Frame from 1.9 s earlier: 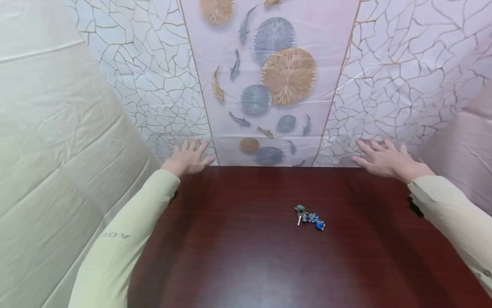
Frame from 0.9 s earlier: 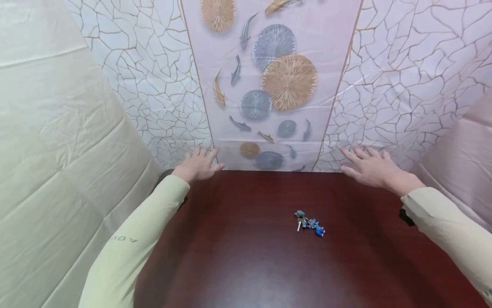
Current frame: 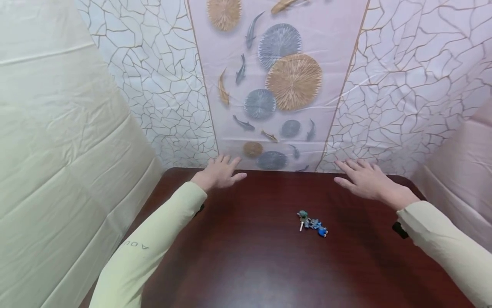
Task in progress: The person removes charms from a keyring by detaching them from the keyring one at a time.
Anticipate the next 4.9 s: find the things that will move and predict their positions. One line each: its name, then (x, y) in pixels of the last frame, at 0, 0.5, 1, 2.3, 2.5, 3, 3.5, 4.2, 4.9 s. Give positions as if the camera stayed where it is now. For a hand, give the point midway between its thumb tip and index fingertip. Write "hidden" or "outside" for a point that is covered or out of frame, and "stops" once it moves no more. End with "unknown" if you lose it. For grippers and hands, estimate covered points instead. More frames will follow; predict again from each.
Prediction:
left hand: (249, 165) (261, 173) (273, 180) (307, 212) (309, 218) (309, 220) (309, 221) (303, 222) (307, 219)
right hand: (338, 170) (334, 178) (333, 186) (323, 207) (322, 211) (321, 221) (320, 227) (317, 220) (313, 218)

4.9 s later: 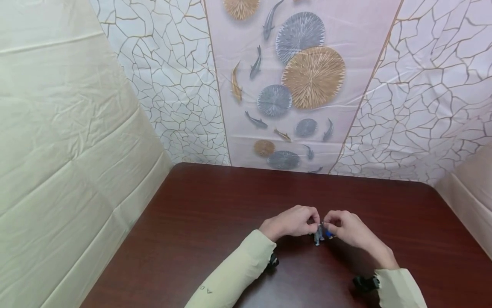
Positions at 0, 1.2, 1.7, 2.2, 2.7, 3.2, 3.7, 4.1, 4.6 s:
keyring with key and green and gray charms: (317, 235) (309, 221) (311, 218) (309, 215) (304, 209) (303, 207) (300, 209) (301, 209) (298, 215)
bright blue figure charm: (328, 234) (317, 217) (316, 213) (313, 209) (308, 201) (306, 201) (304, 203) (304, 205) (305, 211)
left hand: (320, 225) (317, 210) (316, 207) (314, 203) (310, 194) stops
right hand: (328, 224) (319, 209) (318, 205) (316, 199) (311, 193) (309, 192) (308, 193) (309, 195) (308, 199)

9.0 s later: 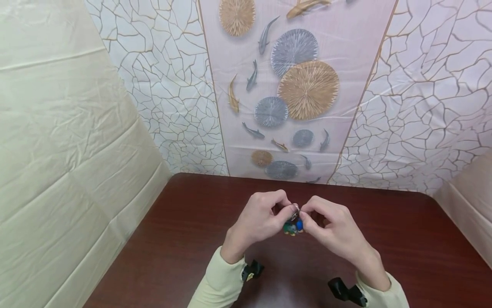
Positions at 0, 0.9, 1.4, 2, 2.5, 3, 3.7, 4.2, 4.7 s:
bright blue figure charm: (300, 226) (302, 228) (300, 227) (302, 226) (301, 228) (300, 229) (302, 229) (311, 220) (322, 220)
right hand: (306, 218) (307, 218) (304, 219) (306, 217) (306, 218) (303, 219) (307, 221) (315, 211) (324, 212)

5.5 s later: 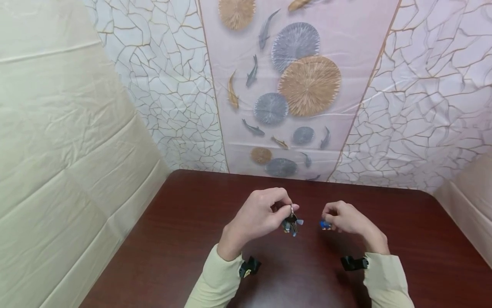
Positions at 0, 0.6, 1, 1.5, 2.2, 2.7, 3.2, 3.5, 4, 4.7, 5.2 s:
right hand: (327, 218) (334, 223) (332, 212) (315, 212) (300, 216) (300, 217) (307, 212) (309, 208) (310, 210) (309, 210) (304, 213)

